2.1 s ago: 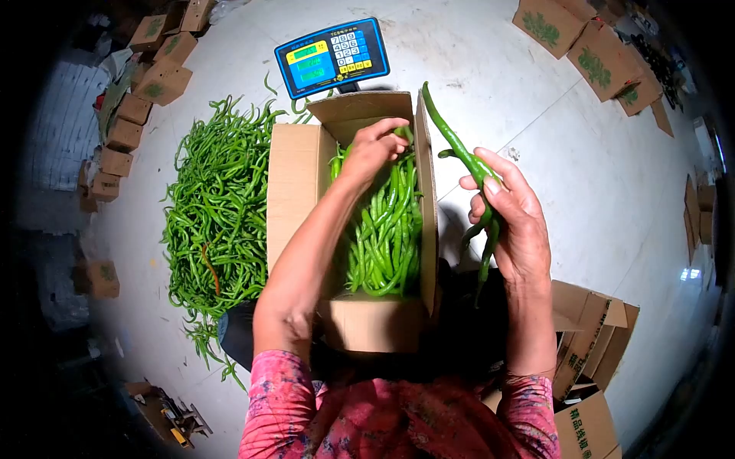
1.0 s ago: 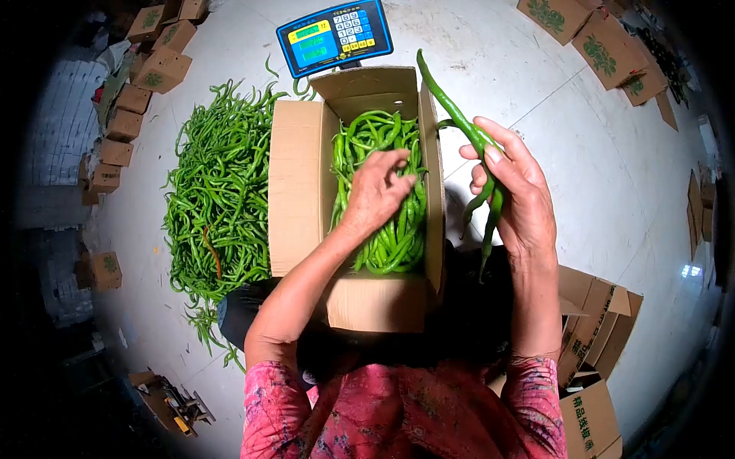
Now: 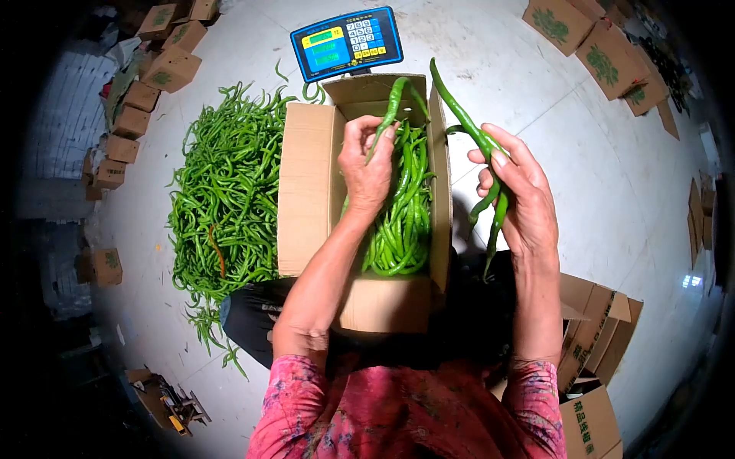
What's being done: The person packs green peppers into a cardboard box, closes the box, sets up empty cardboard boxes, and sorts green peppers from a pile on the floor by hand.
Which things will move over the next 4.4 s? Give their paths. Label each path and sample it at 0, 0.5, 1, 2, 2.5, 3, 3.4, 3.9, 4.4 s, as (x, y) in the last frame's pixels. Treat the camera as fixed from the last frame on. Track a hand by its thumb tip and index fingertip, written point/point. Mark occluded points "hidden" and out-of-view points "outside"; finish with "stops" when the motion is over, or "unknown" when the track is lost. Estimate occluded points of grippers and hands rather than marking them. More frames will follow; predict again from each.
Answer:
bunch of long green peppers: (490, 155) (487, 157) (485, 158) (483, 161) (483, 163) (475, 163) (471, 162) (476, 164) (472, 158)
left hand: (389, 129)/(381, 122) (408, 182)/(399, 162) (358, 160)/(366, 143) (412, 205)/(412, 189) (406, 195)/(401, 189) (415, 178)/(413, 165) (413, 189)/(416, 175) (404, 193)/(408, 182) (423, 165)/(421, 157)
right hand: (496, 153)/(484, 129) (494, 155)/(480, 131) (488, 156)/(475, 134) (485, 157)/(472, 134) (484, 160)/(471, 138) (475, 161)/(461, 137) (471, 161)/(459, 137) (476, 165)/(462, 140) (474, 157)/(462, 132)

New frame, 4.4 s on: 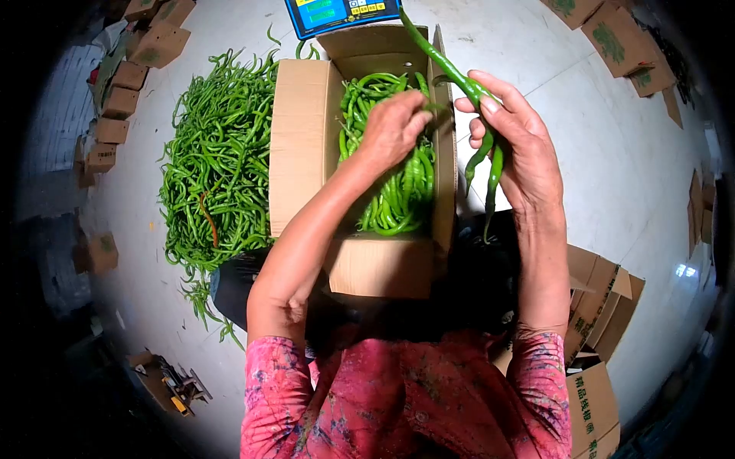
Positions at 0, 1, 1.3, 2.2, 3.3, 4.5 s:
left hand: (425, 117)/(423, 109) (339, 133)/(351, 111) (347, 186)/(353, 169) (422, 153)/(405, 158) (428, 188)/(424, 183) (394, 90)/(402, 71)
right hand: (486, 101)/(471, 77) (487, 102)/(471, 80) (487, 104)/(470, 80) (474, 113)/(457, 86) (484, 112)/(467, 88) (489, 109)/(470, 85)

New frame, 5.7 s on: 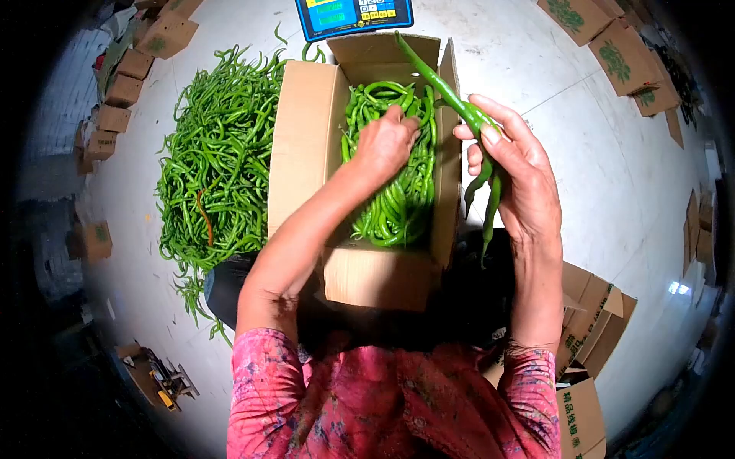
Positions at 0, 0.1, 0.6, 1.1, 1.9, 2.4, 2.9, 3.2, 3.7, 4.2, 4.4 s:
bunch of long green peppers: (482, 129) (481, 131) (479, 132) (478, 132) (474, 129) (468, 135) (471, 134) (408, 151) (397, 156) hidden hidden
slender green pepper: hidden hidden hidden hidden (359, 104) (342, 143) hidden hidden hidden hidden hidden
left hand: (410, 129)/(412, 121) (389, 102)/(386, 83) (384, 156)/(387, 147) (388, 143)/(385, 132) (357, 115)/(349, 107) (357, 179)/(352, 154) (351, 199)/(353, 180) (401, 225)/(404, 203) (369, 199)/(362, 189) (371, 180)/(363, 160) (377, 165)/(369, 148)
right hand: (487, 127)/(472, 99) (487, 130)/(471, 102) (480, 128)/(470, 103) (480, 128)/(469, 101) (477, 128)/(464, 98) (469, 134)/(458, 105) (485, 133)/(462, 88) (414, 146)/(401, 115) (415, 146)/(418, 121) (422, 183)/(419, 171) (408, 184)/(407, 172)

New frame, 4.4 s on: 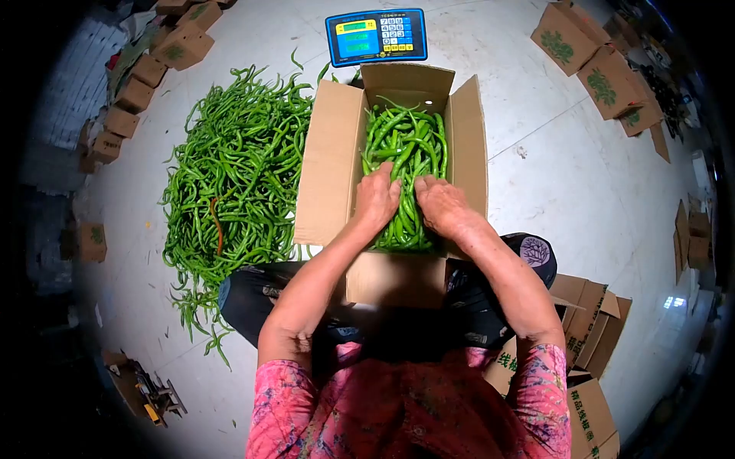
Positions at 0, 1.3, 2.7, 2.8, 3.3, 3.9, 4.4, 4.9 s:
left hand: (398, 178)/(391, 164) (411, 121)/(415, 119) (400, 106)/(394, 90) (361, 105)/(347, 77) (334, 172)/(336, 168) (345, 172)/(345, 174) (343, 174)/(341, 178) (346, 159)/(343, 143)
right hand: (426, 194)/(424, 185) (434, 194)/(433, 189) (440, 202)/(434, 175) (452, 183)/(453, 148) (468, 173)/(476, 173) (480, 172)/(486, 178) (472, 173)/(477, 178) (468, 175)/(478, 175)

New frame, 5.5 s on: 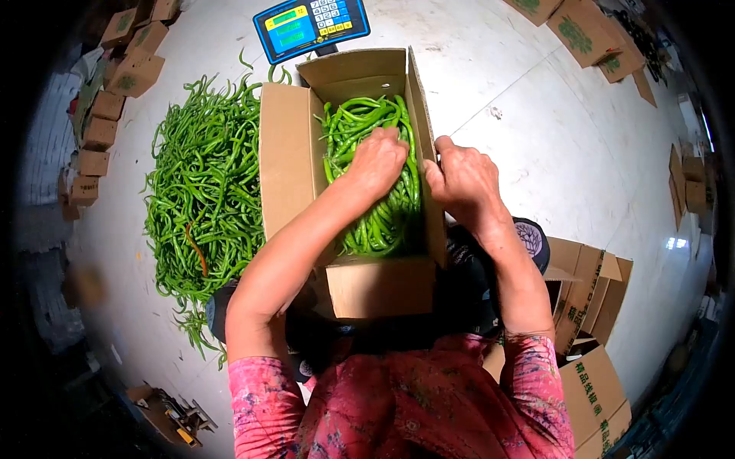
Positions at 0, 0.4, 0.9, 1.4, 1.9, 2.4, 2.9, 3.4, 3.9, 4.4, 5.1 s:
left hand: (393, 155)/(397, 149) (404, 183)/(403, 182) (396, 145)/(400, 137) (394, 153)/(402, 141) (400, 173)/(409, 157) (404, 163)/(409, 152) (394, 163)/(406, 149) (370, 169)/(367, 142) (401, 183)/(404, 155) (351, 219)/(359, 203) (330, 110)/(343, 81)
right hand: (435, 163)/(445, 158) (439, 160)/(451, 159) (436, 164)/(446, 160) (426, 163)/(439, 159) (426, 161)/(438, 157) (428, 164)/(440, 158) (428, 160)/(445, 157) (429, 147)/(431, 120) (422, 164)/(423, 137) (422, 171)/(421, 146) (389, 235)/(386, 225)

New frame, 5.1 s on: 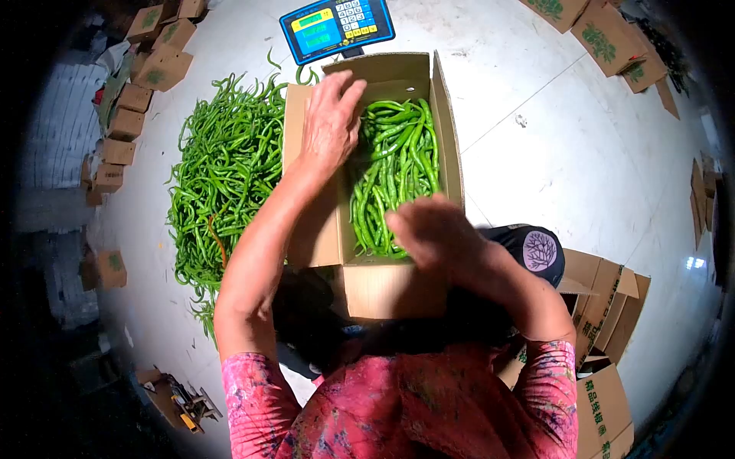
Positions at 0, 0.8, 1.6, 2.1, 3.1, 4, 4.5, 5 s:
cardboard box of green peppers: (387, 186) (387, 194) (386, 175) (385, 172) (394, 174) (399, 168) (399, 174) (386, 171)
left hand: (351, 111)/(363, 83) (370, 135)/(369, 107) (395, 157)/(375, 127) (387, 157)/(374, 129) (383, 188)/(358, 157) (368, 195)/(335, 165) (361, 186)/(354, 170) (348, 183)/(359, 177)
right hand: (403, 236)/(401, 226) (380, 319)/(363, 299) (393, 253)/(392, 241) (401, 215)/(441, 168) (401, 211)/(445, 170) (393, 204)/(422, 174) (404, 205)/(427, 181) (436, 166)/(438, 157)

